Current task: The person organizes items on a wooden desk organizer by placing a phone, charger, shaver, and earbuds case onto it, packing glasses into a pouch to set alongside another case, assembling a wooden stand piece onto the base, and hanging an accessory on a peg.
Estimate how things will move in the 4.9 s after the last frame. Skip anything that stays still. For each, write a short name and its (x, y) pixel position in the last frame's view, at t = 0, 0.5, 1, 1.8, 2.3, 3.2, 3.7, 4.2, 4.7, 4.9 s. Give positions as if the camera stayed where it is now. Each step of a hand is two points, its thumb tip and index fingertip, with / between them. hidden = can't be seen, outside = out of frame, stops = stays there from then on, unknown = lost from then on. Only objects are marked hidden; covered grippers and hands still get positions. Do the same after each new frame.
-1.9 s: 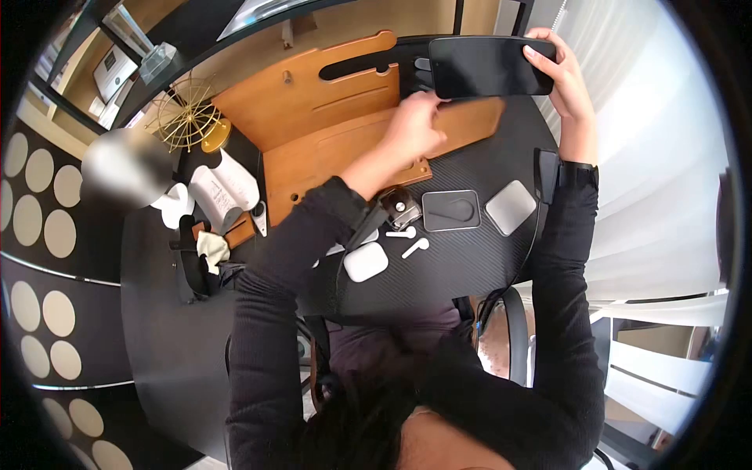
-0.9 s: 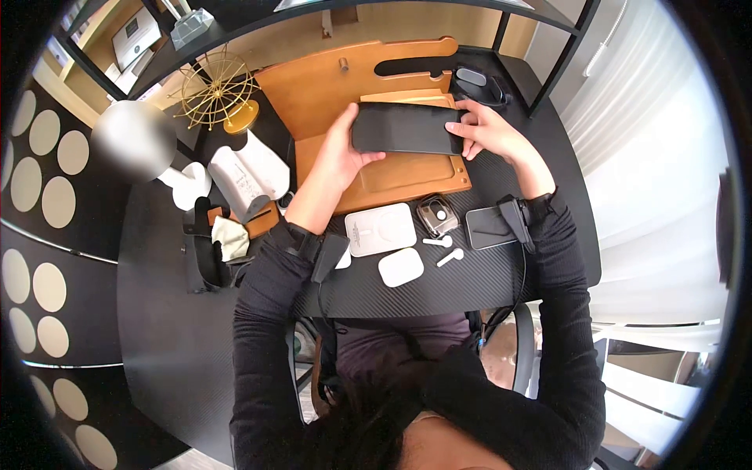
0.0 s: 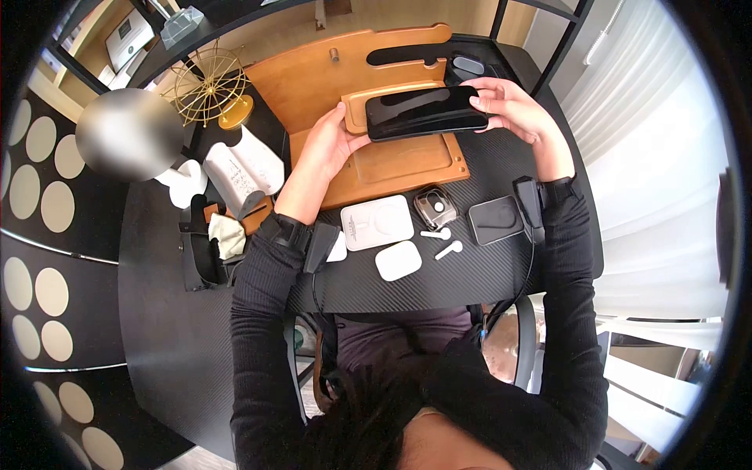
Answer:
black smartphone: (425, 113) (402, 100) stops
shallow wooden tray: (362, 108) (350, 123) (347, 103) (347, 113) stops
dark smartwatch: (469, 67) (469, 67) (476, 69) (453, 63) stops
metal tin with dark insert: (496, 220) (496, 220) (496, 220) (496, 220) (496, 220) (483, 221) (418, 141) (412, 133) stops
silver tin lid: (541, 223) (541, 223) (541, 223) (541, 223) (541, 218) (484, 218) (418, 139) (412, 130) stops
white magnetic power bank: (377, 222) (377, 222) (377, 222) (377, 222) (377, 222) (388, 221) (379, 222) (384, 182) (396, 161) (391, 161)
small metallic shaver: (435, 208) (435, 208) (435, 208) (435, 208) (435, 208) (435, 208) (435, 208) (435, 208) (442, 203) (452, 161)
left hand: (341, 102)/(361, 100) (351, 101)/(364, 97) (359, 107)/(365, 104) (335, 98)/(324, 87) (371, 206)/(382, 163) (394, 253)/(406, 216) (364, 251)/(376, 206) (373, 209)/(374, 163) (383, 204)/(380, 163) (333, 266)/(342, 222)
right hand: (470, 99)/(460, 87) (439, 90)/(446, 74) (479, 95)/(483, 79) (475, 99)/(459, 82) (553, 246)/(531, 197) (501, 239)/(483, 209) (441, 157)/(438, 145) (435, 177)/(431, 161) (461, 217)/(442, 185) (461, 179)/(450, 149)

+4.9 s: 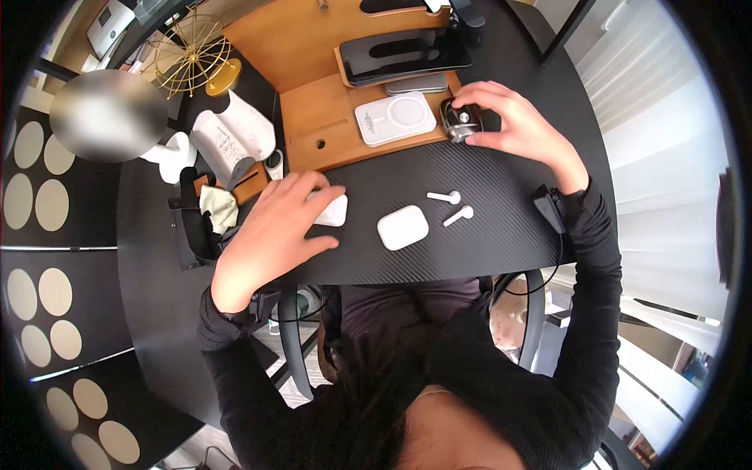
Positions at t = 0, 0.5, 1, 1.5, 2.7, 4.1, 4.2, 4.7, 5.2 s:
white magnetic power bank: (395, 119) (395, 119) (395, 119) (395, 119) (395, 119) (395, 119) (395, 119) (372, 121) (393, 117)
small metallic shaver: (462, 119) (447, 105) stops
white earbuds case: (330, 210) (331, 212) (349, 200) (345, 202) (340, 203) (309, 177) (290, 162) (299, 134) (324, 103)
white earbuds case: (403, 227) (403, 227) (403, 227) (403, 227) (403, 227) (357, 178) (328, 142) (325, 142) (333, 115)
white earbud: (445, 196) (445, 196) (436, 189) (400, 175) (355, 192) hidden hidden hidden hidden
white earbud: (459, 215) (459, 215) (453, 199) (416, 188) hidden hidden hidden hidden hidden
left hand: (330, 237)/(338, 188) (339, 234)/(335, 194) (356, 208)/(363, 176) (368, 219)/(359, 182) (367, 221)/(357, 174) (324, 187)/(312, 151) (305, 175)/(292, 139) (323, 154)/(291, 124) (342, 134)/(323, 94)
right hand: (472, 139)/(460, 105) (456, 124)/(452, 107) (459, 208)/(450, 195) (433, 187)/(418, 181) (376, 190)/(365, 182) (365, 196)/(373, 171) (332, 164)/(340, 141) (372, 147)/(390, 131) (454, 185)/(459, 172)

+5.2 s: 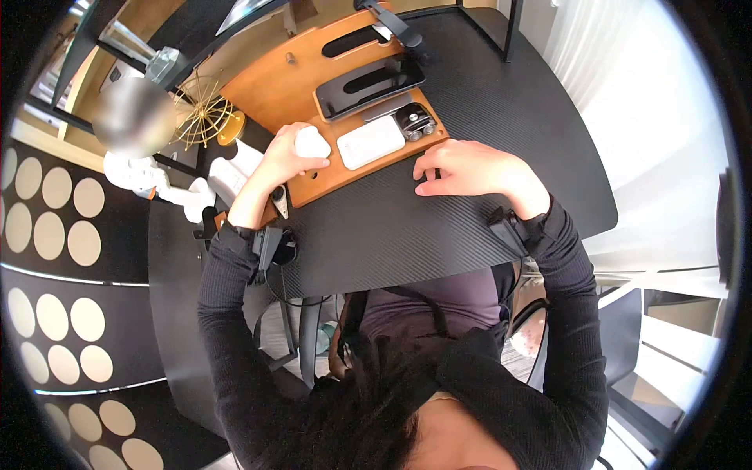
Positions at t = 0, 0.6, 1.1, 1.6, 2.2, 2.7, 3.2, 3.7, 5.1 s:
white earbuds case: (309, 140) (347, 122) (347, 125) stops
gray folding glasses case: (235, 172) (235, 172) (235, 172) (227, 182) (218, 185) (226, 182) (214, 183) (246, 131) (206, 141)
cream cleaning cloth: (232, 237) (232, 237) (232, 237) (232, 237) (232, 237) (235, 237) (177, 250) (209, 258) hidden
black leather glasses pouch: (208, 229) (208, 229) (208, 229) (208, 229) (208, 229) (208, 229) (208, 229) (189, 261) (173, 197)
black sunglasses: (287, 247) (287, 247) (287, 247) (287, 247) (287, 247) (287, 247) (287, 247) (287, 247) (197, 220)
left hand: (328, 164)/(310, 132) (343, 128)/(330, 106) (346, 132)/(334, 110) (211, 213)/(200, 198) (187, 240)/(179, 229) (240, 246)/(229, 226) (171, 253)/(170, 248) (211, 256)/(208, 254) (196, 225)/(184, 199)
right hand: (424, 188)/(431, 177) (431, 183)/(429, 177) (425, 189)/(423, 181) (248, 196)/(250, 144) (242, 200)/(231, 163) (242, 194)/(237, 163) (243, 191)/(237, 164) (249, 111)/(237, 80) (195, 261)/(172, 234)

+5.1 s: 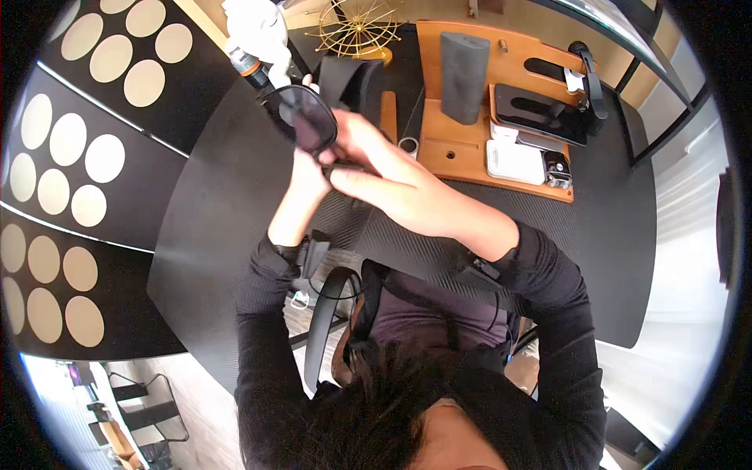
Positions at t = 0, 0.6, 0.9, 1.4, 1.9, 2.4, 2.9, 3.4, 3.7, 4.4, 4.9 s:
gray folding glasses case: (463, 78) (463, 78) (463, 78) (463, 78) (463, 78) (463, 78) (463, 78) (463, 78) (463, 78) (467, 78) (470, 93)
cream cleaning cloth: hidden (376, 118) (390, 132) (413, 157) (409, 145) hidden hidden hidden hidden hidden hidden
black leather glasses pouch: (347, 88) (363, 106) (366, 111) (381, 124) (379, 125) (381, 122) (372, 129) (381, 132) (384, 134) (555, 10) (512, 15)
black sunglasses: (308, 123) (388, 104) (368, 87) (425, 178) (393, 102) hidden hidden hidden hidden hidden hidden
left hand: (318, 130)/(319, 96) (346, 127)/(348, 93) (336, 123)/(357, 103) (352, 136)/(369, 117) (346, 132)/(366, 113) (372, 139)/(372, 111) (353, 130)/(373, 114) (368, 165)/(363, 99) (382, 156)/(365, 100) (469, 73)/(430, 27) (465, 109)/(465, 75)
right hand: (339, 175)/(318, 127) (369, 129)/(374, 100) (385, 116)/(376, 101) (409, 154)/(389, 142) (408, 153)/(394, 136) (395, 139)/(388, 112) (401, 157)/(383, 125) (403, 139)/(415, 134) (406, 144)/(422, 136) (596, 22)/(632, 24) (551, 29)/(570, 22)

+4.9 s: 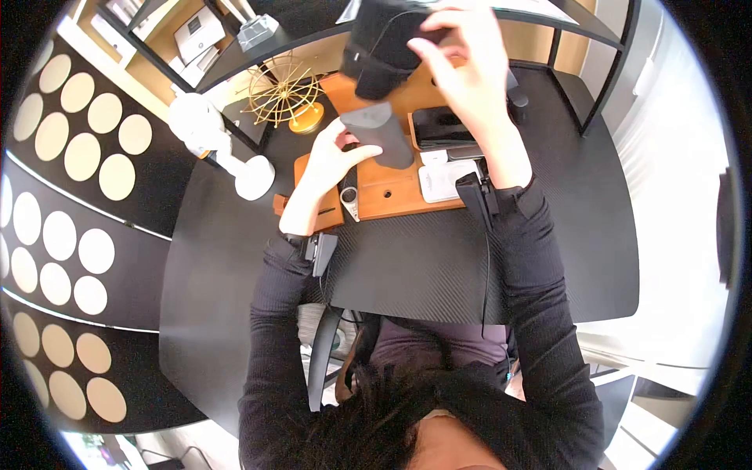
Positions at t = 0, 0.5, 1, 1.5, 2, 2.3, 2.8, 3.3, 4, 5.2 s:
gray folding glasses case: (378, 134) (378, 131) (386, 142) (380, 94) stops
black leather glasses pouch: (388, 45) (355, 72) (360, 77) (366, 82) stops
small notched wooden piece: (281, 204) (285, 208) (289, 211) (293, 214) (298, 203) (275, 213) (288, 222) (301, 211) (300, 212) (382, 175)
slotted wooden board: (325, 206) (325, 206) (325, 206) (325, 206) (325, 206) (325, 206) (325, 206) (325, 206) (293, 189) (369, 130)
left hand: (380, 150)/(373, 116) (367, 149)/(359, 118) (366, 138)/(339, 110) (305, 220)/(292, 192) (274, 201)/(292, 192) (279, 214)/(289, 202) (288, 221)/(301, 215) (282, 221)/(285, 211) (283, 205)/(268, 187) (372, 189)/(362, 147)
right hand: (419, 45)/(430, 28) (390, 75)/(386, 67) (374, 106)/(368, 99) (351, 194)/(338, 178) (304, 205)/(293, 188) (291, 233)/(273, 210) (306, 217)/(298, 206) (321, 210)/(319, 210) (311, 208)/(317, 195) (411, 174)/(412, 162)

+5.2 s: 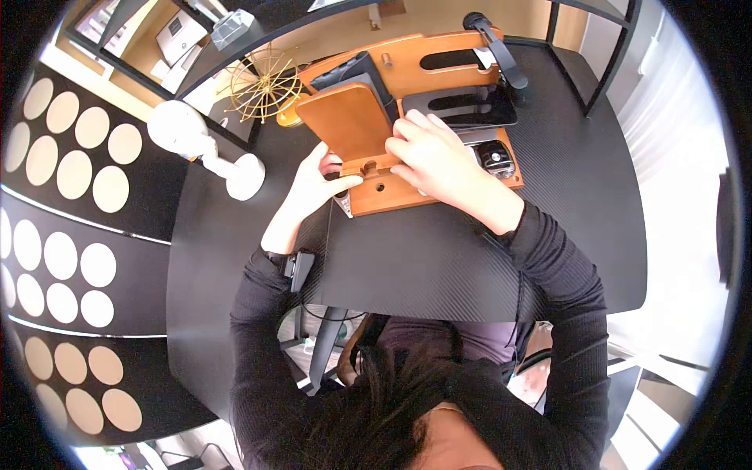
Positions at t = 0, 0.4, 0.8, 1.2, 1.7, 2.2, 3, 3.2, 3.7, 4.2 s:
slotted wooden board: (348, 125) (349, 125) (339, 143) (341, 132) stops
silver ring accessory with cord: (343, 203) (343, 203) (343, 203) (343, 203) (343, 203) (341, 199) (347, 231) (350, 182) (386, 71) (384, 69)
left hand: (359, 184)/(345, 140) (351, 185)/(332, 136) (339, 200)/(322, 147) (357, 191)/(350, 157) (356, 197)/(351, 158) (337, 209)/(334, 168) (339, 239)/(331, 230) (313, 212)/(320, 184) (301, 181)/(311, 174) (305, 184)/(314, 178)
right hand: (398, 167)/(398, 154) (399, 170)/(403, 158) (387, 170)/(391, 155) (391, 168)/(391, 148) (400, 180)/(400, 159) (401, 184)/(405, 170) (368, 246)/(380, 229) (379, 190)/(390, 188) (400, 85)/(415, 107) (411, 145)/(426, 149)

